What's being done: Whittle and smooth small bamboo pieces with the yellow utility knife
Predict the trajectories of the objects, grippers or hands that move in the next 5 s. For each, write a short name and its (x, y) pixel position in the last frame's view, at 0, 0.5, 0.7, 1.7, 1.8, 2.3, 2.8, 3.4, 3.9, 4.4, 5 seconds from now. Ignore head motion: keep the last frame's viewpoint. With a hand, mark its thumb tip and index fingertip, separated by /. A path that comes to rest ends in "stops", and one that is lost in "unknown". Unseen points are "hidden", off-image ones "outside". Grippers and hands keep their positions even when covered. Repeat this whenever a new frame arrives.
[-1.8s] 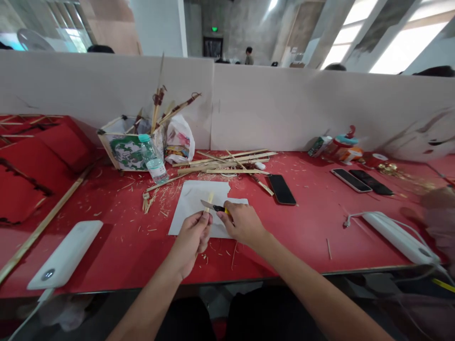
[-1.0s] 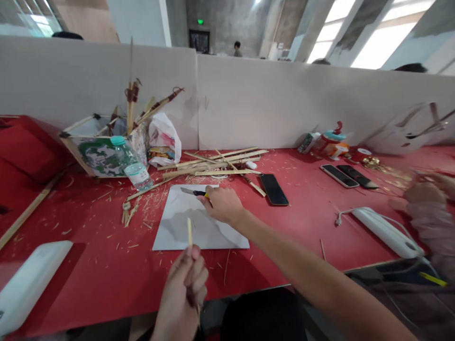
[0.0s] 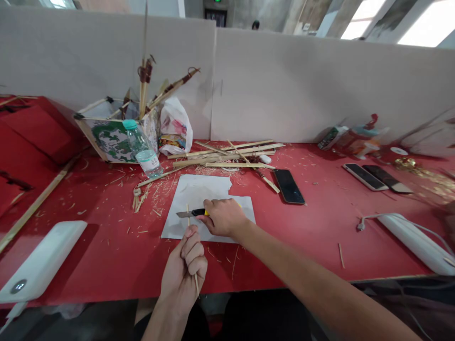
yellow utility knife: (201, 212) (217, 196) (215, 222) (222, 184) (222, 195) (229, 212) (224, 194) (224, 198) (215, 189) (212, 181) (211, 179)
small thin bamboo piece: (192, 246) (190, 239) (195, 228) (193, 251) (193, 244) (211, 241) (212, 205) (208, 202) (200, 200) (195, 196) (198, 185)
left hand: (191, 232)/(185, 240) (198, 235)/(198, 245) (200, 232)/(203, 244) (200, 251)/(198, 270) (199, 238)/(197, 253) (219, 210)/(216, 227) (223, 185)/(216, 200) (213, 187)/(211, 204) (209, 185)/(203, 199) (203, 179)/(201, 192) (200, 179)/(202, 194)
right hand: (196, 216)/(208, 209) (213, 195)/(222, 201) (208, 228)/(220, 232) (218, 187)/(228, 189) (218, 194)/(228, 198) (229, 213)/(234, 216) (228, 195)/(229, 197) (224, 197)/(226, 200) (217, 182)/(220, 186) (217, 180)/(215, 179) (206, 178)/(216, 183)

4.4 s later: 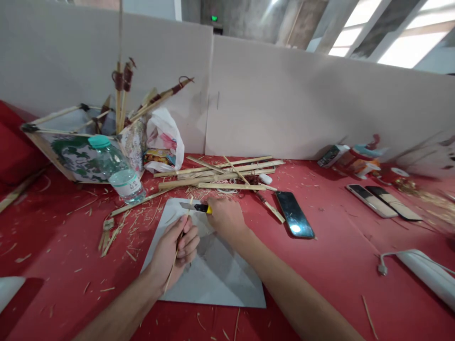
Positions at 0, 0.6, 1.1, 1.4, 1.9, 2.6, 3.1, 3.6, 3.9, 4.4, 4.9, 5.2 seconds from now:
yellow utility knife: (204, 208) (202, 213) (202, 213) (202, 209) (201, 206) (203, 209) (201, 213) (201, 214) (200, 215) (202, 206) (199, 216) (196, 215)
small thin bamboo piece: (179, 241) (185, 222) (188, 221) (176, 244) (173, 242) (187, 220) (177, 240) (185, 220) (186, 215) (186, 231) (185, 223) (182, 222)
left hand: (191, 215)/(188, 233) (187, 216)/(190, 233) (190, 219)/(190, 237) (188, 217)/(186, 232) (187, 216)/(184, 229) (189, 217)/(189, 233) (184, 216)/(188, 228) (187, 217)/(187, 238) (188, 222)/(185, 248) (191, 214)/(194, 230) (190, 216)/(190, 233) (187, 218)/(186, 234)
right hand: (209, 208)/(208, 206) (195, 213)/(209, 216) (194, 215)/(206, 212) (194, 210)/(209, 208) (193, 207)/(206, 207) (193, 210)/(211, 221) (193, 215)/(210, 222) (191, 217)/(208, 223) (190, 217)/(204, 210) (192, 208)/(207, 213) (199, 219)/(206, 224) (198, 219)/(202, 222)

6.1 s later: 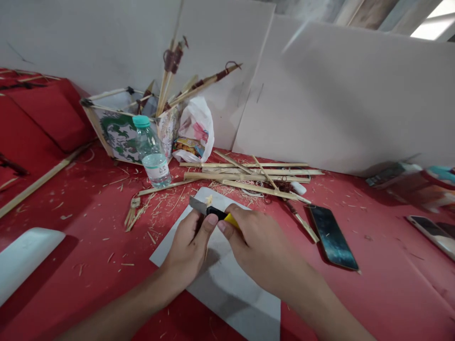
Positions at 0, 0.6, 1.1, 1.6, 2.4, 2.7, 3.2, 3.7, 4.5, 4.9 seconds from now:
yellow utility knife: (223, 216) (221, 213) (224, 214) (225, 214) (224, 214) (223, 215) (221, 212) (239, 213) (230, 210) (251, 226)
small thin bamboo piece: (208, 210) (205, 223) (209, 220) (206, 213) (204, 217) (206, 214) (204, 220) (215, 217) (212, 217) (239, 233)
left hand: (214, 215)/(217, 219) (213, 206)/(204, 230) (209, 212)/(212, 229) (212, 212)/(210, 223) (213, 209)/(209, 224) (211, 212)/(208, 225) (211, 207)/(202, 227) (218, 212)/(217, 219) (218, 216)/(219, 226) (247, 234)/(243, 246)
right hand: (224, 221)/(228, 230) (222, 217)/(227, 219) (223, 218)/(226, 219) (223, 219)/(226, 220) (223, 218)/(227, 224) (221, 221)/(226, 226) (220, 218)/(226, 216) (231, 212)/(241, 222) (235, 215)/(231, 212) (250, 227)/(250, 233)

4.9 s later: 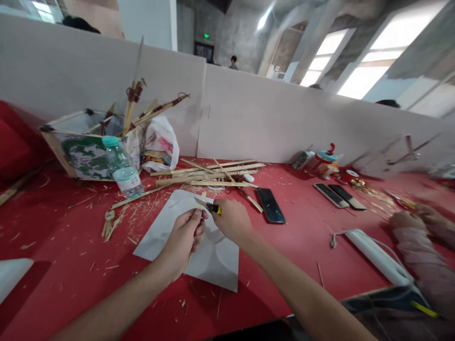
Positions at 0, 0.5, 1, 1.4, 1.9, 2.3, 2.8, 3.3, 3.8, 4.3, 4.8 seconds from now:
yellow utility knife: (214, 208) (207, 203) (202, 193) (205, 214) (203, 222) (208, 200) (200, 228) (187, 221) (197, 226) (196, 231) (196, 226)
small thin bamboo piece: (202, 209) (205, 238) (183, 243) (190, 242) (194, 216) (203, 251) (185, 241) (176, 258) (174, 247) (185, 255) (174, 253)
left hand: (206, 208)/(206, 218) (206, 211)/(204, 219) (191, 224)/(185, 232) (199, 216)/(194, 229) (201, 213)/(197, 237) (208, 225)/(202, 246) (190, 217)/(188, 237) (177, 225)/(173, 237) (178, 226)/(175, 247) (188, 230)/(186, 253) (185, 235)/(182, 256)
right hand: (213, 208)/(215, 214) (210, 199)/(208, 200) (200, 198)/(203, 191) (210, 216)/(208, 217) (205, 214)/(205, 221) (206, 199)/(206, 203) (199, 227)/(199, 233) (186, 211)/(190, 219) (197, 226)/(195, 231) (192, 219)/(197, 229) (198, 223)/(197, 227)

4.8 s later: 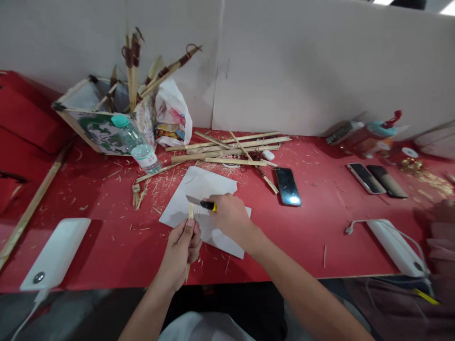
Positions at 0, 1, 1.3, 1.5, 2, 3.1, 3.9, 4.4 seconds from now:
yellow utility knife: (210, 206) (212, 189) (205, 219) (207, 223) (197, 212) (214, 188) (228, 222) (224, 181)
small thin bamboo piece: (190, 232) (196, 254) (189, 239) (193, 231) (188, 258) (234, 286) (194, 220) (205, 181)
left hand: (199, 219)/(196, 234) (198, 232)/(194, 247) (195, 226)/(195, 241) (199, 232)/(196, 250) (190, 229)/(186, 245) (208, 260)/(203, 273) (198, 220)/(201, 223) (211, 181)/(211, 189)
right hand: (211, 204)/(211, 206) (212, 190)/(212, 191) (207, 217)/(206, 220) (205, 218)/(206, 220) (197, 202)/(201, 207) (213, 194)/(212, 194) (220, 225)/(225, 222) (220, 183)/(226, 186)

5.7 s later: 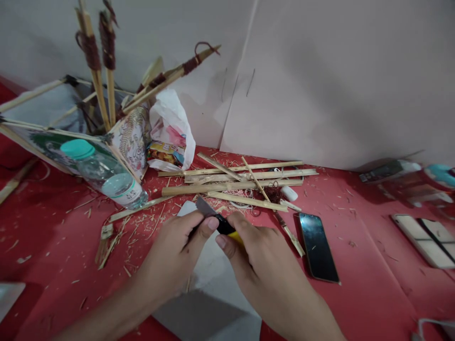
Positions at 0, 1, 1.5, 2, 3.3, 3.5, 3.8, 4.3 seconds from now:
yellow utility knife: (227, 227) (224, 233) (219, 235) (227, 259) (226, 256) (224, 255) (224, 257) (220, 260)
small thin bamboo piece: (193, 237) (194, 240) (192, 243) (192, 241) (190, 248) stops
left hand: (212, 222)/(202, 243) (209, 214)/(194, 231) (207, 215)/(197, 234) (204, 214)/(196, 220) (204, 219)/(200, 233) (207, 218)/(190, 237) (204, 219)/(192, 233) (205, 218)/(184, 239)
right hand: (220, 235)/(218, 224) (213, 232)/(213, 242) (208, 237)/(205, 240) (206, 235)/(199, 237) (207, 241)/(208, 251) (204, 242)/(205, 251) (209, 236)/(200, 243) (204, 241)/(201, 251)

